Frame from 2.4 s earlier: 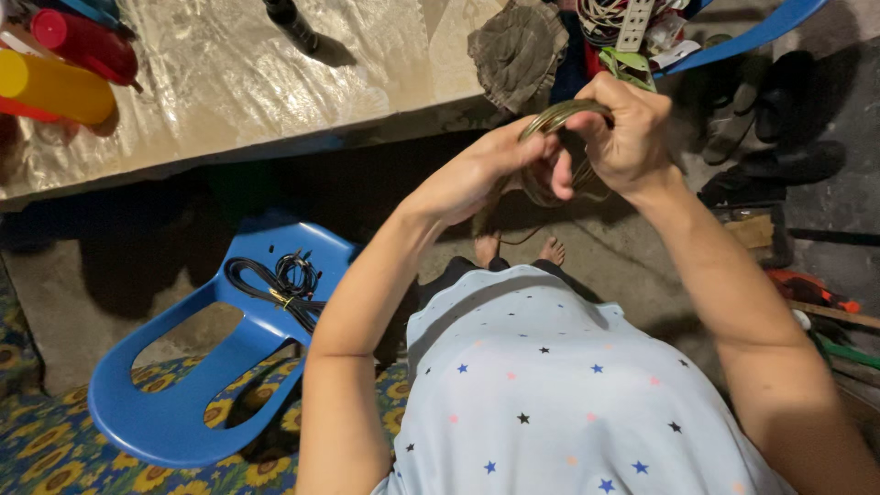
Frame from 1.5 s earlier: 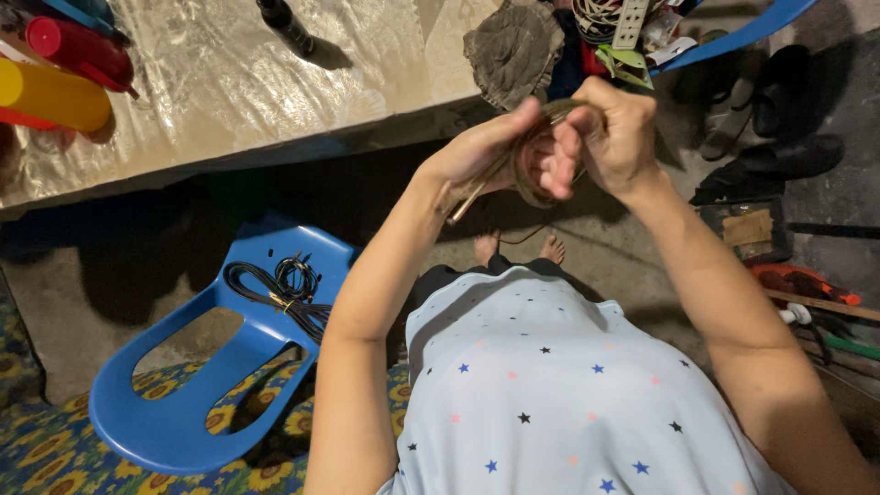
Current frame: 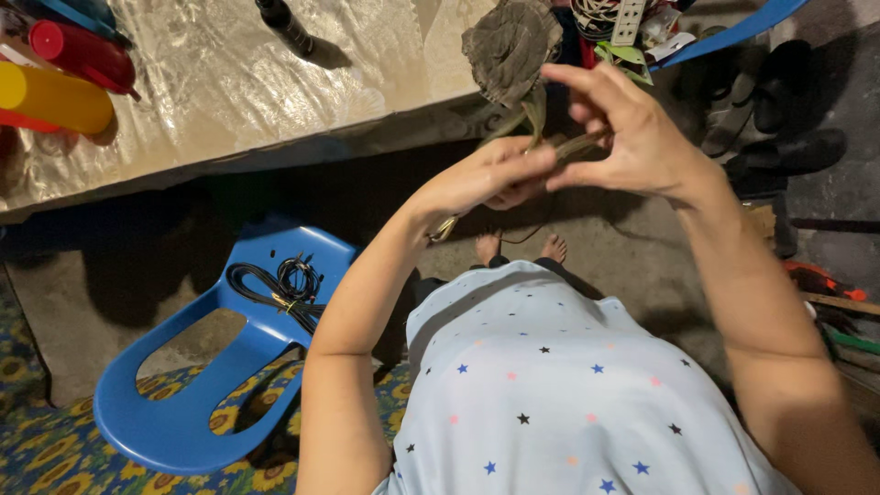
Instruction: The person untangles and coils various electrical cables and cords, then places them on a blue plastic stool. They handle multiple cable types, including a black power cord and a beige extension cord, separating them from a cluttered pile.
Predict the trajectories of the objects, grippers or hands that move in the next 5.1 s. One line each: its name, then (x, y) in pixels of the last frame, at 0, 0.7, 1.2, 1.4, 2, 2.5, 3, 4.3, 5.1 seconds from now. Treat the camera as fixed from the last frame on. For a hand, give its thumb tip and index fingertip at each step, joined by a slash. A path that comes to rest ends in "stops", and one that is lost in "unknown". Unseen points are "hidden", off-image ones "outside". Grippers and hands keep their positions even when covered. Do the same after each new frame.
translucent gold and copper speaker cable: (536, 144) (556, 158) (518, 122) (431, 65) (489, 125) (535, 157) (531, 163) (420, 44) (531, 146)
left hand: (544, 157)/(537, 183) (564, 124)/(560, 160) (459, 66)/(480, 109) (370, 28)/(410, 64) (514, 118)/(522, 120) (516, 146)/(511, 182) (534, 171)/(545, 170) (466, 65)/(431, 32) (505, 113)/(517, 145)
right hand: (551, 183)/(548, 78) (553, 148)/(550, 120) (593, 115)/(583, 117) (540, 156)/(532, 160) (521, 166)/(549, 128) (529, 186)/(523, 90) (562, 150)/(559, 132) (513, 177)/(516, 166) (553, 139)/(549, 81)

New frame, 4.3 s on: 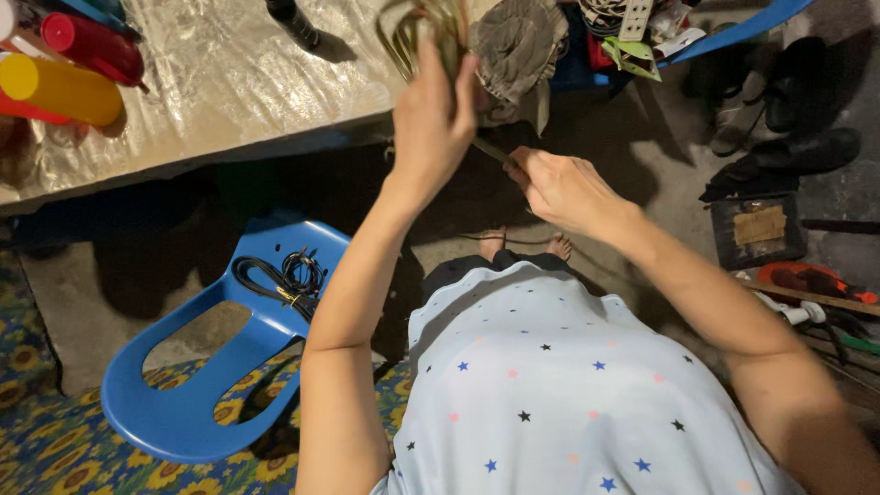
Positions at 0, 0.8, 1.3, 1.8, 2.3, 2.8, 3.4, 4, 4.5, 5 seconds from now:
translucent gold and copper speaker cable: (426, 41) (538, 144) (539, 154) (549, 169) (420, 17) (489, 103) (554, 150) (532, 147) (419, 20) (496, 102)
left hand: (472, 62)/(437, 29) (512, 110)/(524, 143) (521, 156)/(547, 146) (529, 170)/(541, 182) (455, 47)/(455, 28) (517, 126)/(503, 120) (535, 169)/(531, 173) (512, 120)/(505, 157) (462, 63)/(437, 6) (510, 124)/(502, 103)
right hand: (521, 175)/(524, 164) (561, 137)/(557, 78) (555, 160)/(531, 133) (565, 165)/(554, 130) (515, 175)/(515, 168) (537, 148)/(549, 115) (563, 154)/(537, 122) (570, 160)/(535, 111) (498, 174)/(499, 153) (537, 148)/(560, 103)

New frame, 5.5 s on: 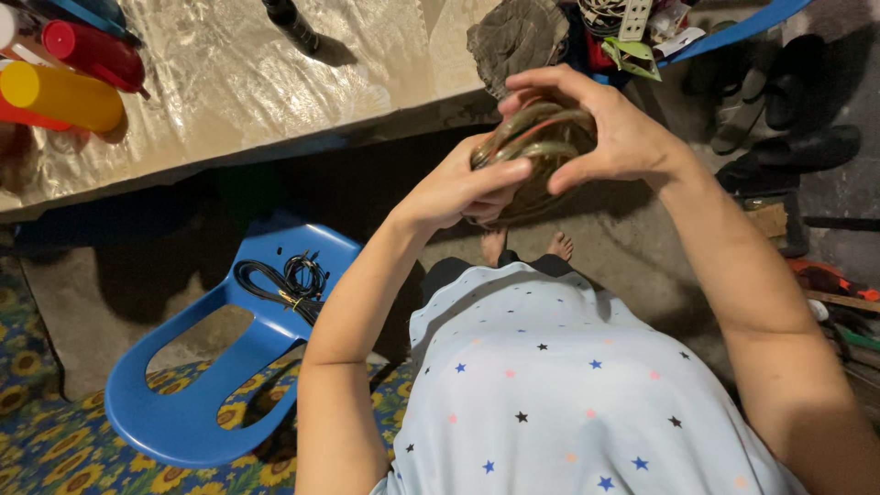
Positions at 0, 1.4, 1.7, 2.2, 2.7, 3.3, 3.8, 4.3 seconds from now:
translucent gold and copper speaker cable: (536, 154) (455, 54) (504, 76) (518, 158) (533, 122) (549, 142) (503, 118) (427, 36)
left hand: (526, 164)/(529, 162) (500, 97)/(447, 46) (525, 113)/(480, 60) (518, 157)/(530, 120) (512, 125)/(531, 101) (542, 162)/(543, 137) (458, 86)/(485, 68) (475, 83)/(423, 20)
right hand: (548, 190)/(514, 88) (514, 174)/(521, 169) (507, 166)/(534, 135) (544, 122)/(553, 70) (535, 123)/(527, 82) (557, 127)/(540, 91) (588, 117)/(543, 112) (509, 175)/(513, 162)

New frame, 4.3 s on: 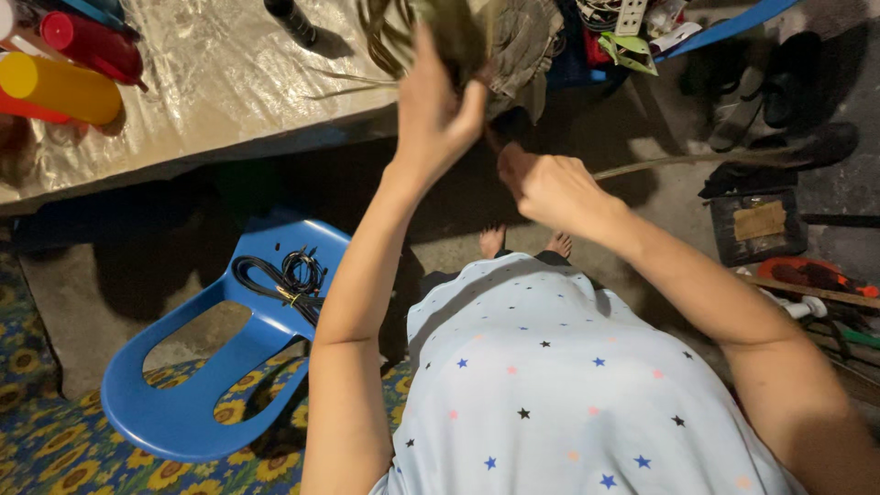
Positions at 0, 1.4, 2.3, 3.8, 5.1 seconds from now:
translucent gold and copper speaker cable: (426, 34) (547, 102) (562, 137) (532, 47) (466, 39)
left hand: (474, 82)/(423, 19) (524, 113)/(524, 80) (548, 121)/(547, 117) (513, 52)/(500, 6) outside/(411, 6)
right hand: (507, 175)/(511, 162) (565, 88)/(568, 56) (611, 27)/(601, 38) (554, 88)/(574, 85) (501, 145)/(496, 144)

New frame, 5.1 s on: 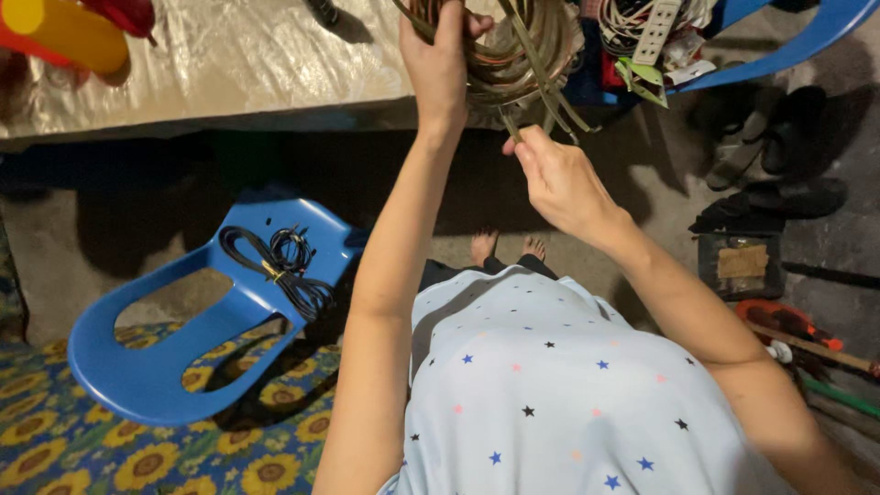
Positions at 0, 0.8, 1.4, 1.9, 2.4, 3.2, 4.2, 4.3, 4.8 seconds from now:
translucent gold and copper speaker cable: (506, 48) (504, 45) (478, 40) (485, 47) (479, 55) (512, 72) (333, 159) (323, 167) (327, 139)
left hand: outside/(459, 5) (449, 27)/(454, 16) (431, 23)/(455, 34) (482, 66)/(461, 35) (461, 66)/(457, 50) (496, 85)/(490, 59) (307, 173)/(305, 165) (293, 175)/(306, 176) (309, 186)/(293, 186)
right hand: (521, 156)/(516, 155) (595, 47)/(585, 42) (511, 125)/(501, 115) (514, 60)/(521, 55) (527, 97)/(508, 81) (497, 81)/(495, 34) (331, 172)/(300, 136) (321, 179)/(293, 148) (336, 137)/(327, 117)

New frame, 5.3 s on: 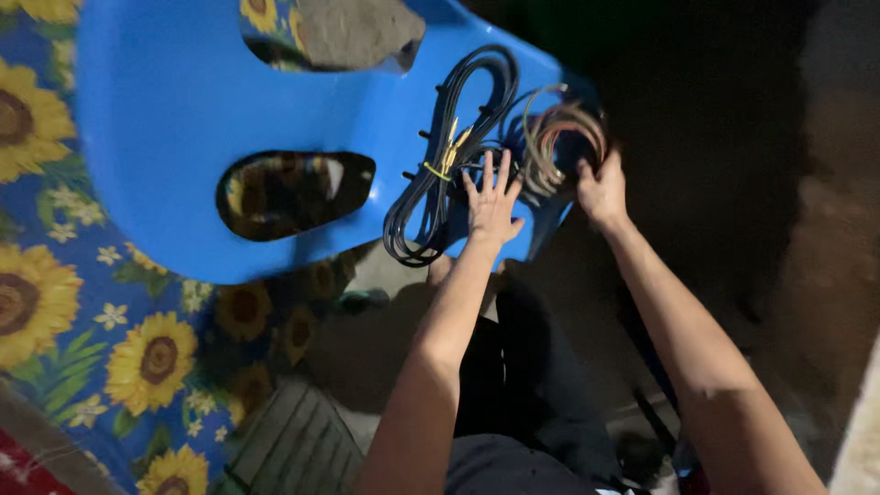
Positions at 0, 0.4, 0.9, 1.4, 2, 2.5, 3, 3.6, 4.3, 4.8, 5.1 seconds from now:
translucent gold and copper speaker cable: (561, 140) (578, 113) (385, 163) stops
round gray cloth rag: hidden hidden hidden hidden (734, 222) (780, 359) (876, 450) (831, 454) outside (865, 476) outside
beige extension cord with power strip: (828, 233) (828, 233) (828, 233) (828, 233) (828, 233) (828, 233) (828, 233) (720, 282) (783, 355) (778, 377) (811, 372)
left hand: (521, 225)/(520, 175) (524, 216)/(538, 181) (530, 215)/(540, 163) (581, 263)/(583, 243) (636, 270)/(627, 275) (711, 280)/(712, 291) (810, 300)/(791, 313) (783, 266)/(778, 250) (836, 388)/(869, 358) outside outside
right hand: (582, 161)/(605, 139) (582, 139)/(615, 125) (588, 166)/(621, 154) (606, 266)/(595, 275) (786, 234)/(785, 235) (832, 393)/(817, 355) outside (865, 486)/(856, 449) outside (861, 449)/outside outside

